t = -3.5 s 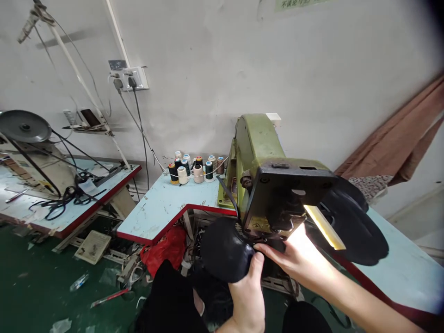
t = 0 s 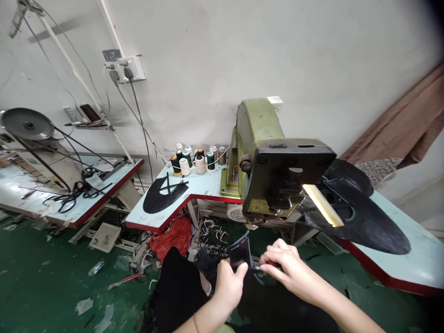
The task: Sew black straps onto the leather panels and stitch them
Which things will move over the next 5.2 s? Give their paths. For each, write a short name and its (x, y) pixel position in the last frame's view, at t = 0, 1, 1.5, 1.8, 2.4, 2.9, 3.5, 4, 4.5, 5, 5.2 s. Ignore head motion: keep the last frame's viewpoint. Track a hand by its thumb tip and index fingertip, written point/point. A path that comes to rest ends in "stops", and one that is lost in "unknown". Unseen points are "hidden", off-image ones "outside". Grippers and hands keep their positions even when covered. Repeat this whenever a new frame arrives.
black leather panel with straps: (248, 273) (262, 278) (301, 263) (305, 257) (296, 243) (267, 246) (268, 242) (278, 242) (262, 238) (259, 241) (255, 240)
left hand: (247, 265)/(244, 264) (262, 267)/(257, 258) (263, 234)/(261, 242) (259, 230)/(258, 240) (234, 221)/(235, 231) (236, 225)/(238, 222) (246, 223)/(237, 214) (248, 226)/(237, 217) (226, 221)/(233, 216) (245, 232)/(237, 222) (238, 228)/(232, 222)

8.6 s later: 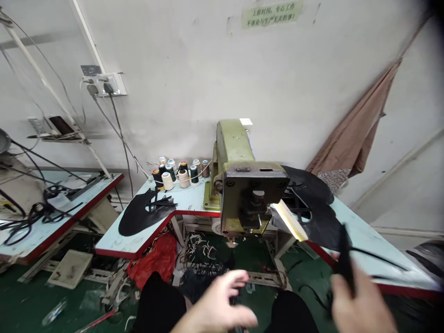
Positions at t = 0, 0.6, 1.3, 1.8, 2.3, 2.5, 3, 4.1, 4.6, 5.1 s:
black leather panel with straps: (345, 264) (240, 319) (241, 315) (273, 295) (281, 277) (282, 276) (280, 268) (245, 263) (239, 268) (234, 265)
left hand: (256, 321)/(247, 272) (248, 309)/(247, 302) (248, 295)/(241, 280) (239, 254)/(237, 274) (240, 246)/(237, 257) (235, 244)/(234, 254) (226, 241)/(227, 253) (199, 232)/(201, 233) (227, 241)/(227, 237) (216, 238)/(214, 231)
right hand: (327, 275)/(337, 251) (250, 311)/(240, 301) (246, 295)/(248, 307) (285, 281)/(291, 286) (290, 260)/(295, 259) (285, 254)/(290, 255) (273, 246)/(281, 252) unknown

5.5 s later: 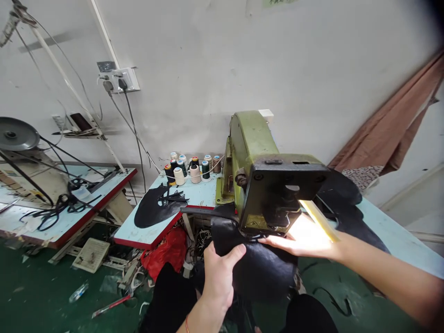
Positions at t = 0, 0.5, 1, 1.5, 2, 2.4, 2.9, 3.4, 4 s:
black leather panel with straps: (255, 265) (233, 249) (223, 245) (227, 250) (224, 249) (207, 253) (209, 249) (200, 257) hidden
left hand: (246, 245)/(237, 233) (218, 236)/(228, 237) (249, 242)/(235, 233) (249, 243)/(237, 234) (234, 239)/(222, 230) (212, 243)/(198, 234) (214, 242)/(201, 233) (186, 248)/(174, 237) unknown
right hand: (260, 234)/(253, 227) (255, 236)/(246, 225) (276, 253)/(267, 243) (267, 272)/(257, 254) (277, 239)/(276, 241) (258, 243)/(261, 243) (262, 244)/(263, 241) (247, 242)/(260, 254) (359, 247)/(350, 235)

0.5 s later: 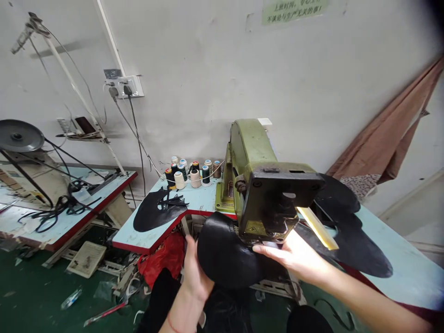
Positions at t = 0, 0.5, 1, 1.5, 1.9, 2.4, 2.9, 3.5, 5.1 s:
black leather panel with straps: (232, 254) (224, 250) (227, 255) (224, 253) (208, 258) (210, 253) (201, 263) hidden (157, 209)
black leather panel with straps: (361, 248) (361, 248) (361, 248) (361, 248) (361, 248) (361, 248) (361, 248) (357, 242) (260, 314)
left hand: (217, 241)/(227, 243) (248, 249)/(234, 239) (248, 249)/(236, 240) (233, 245)/(222, 236) (212, 249)/(198, 239) (213, 247)/(200, 239) (185, 254)/(173, 242) unknown
right hand: (254, 242)/(245, 230) (275, 260)/(266, 249) (266, 279)/(256, 260) (276, 246)/(275, 248) (257, 250)/(260, 250) (261, 250)/(263, 248) (246, 248)/(259, 260) (358, 256)/(349, 243) (264, 296)/(267, 310)

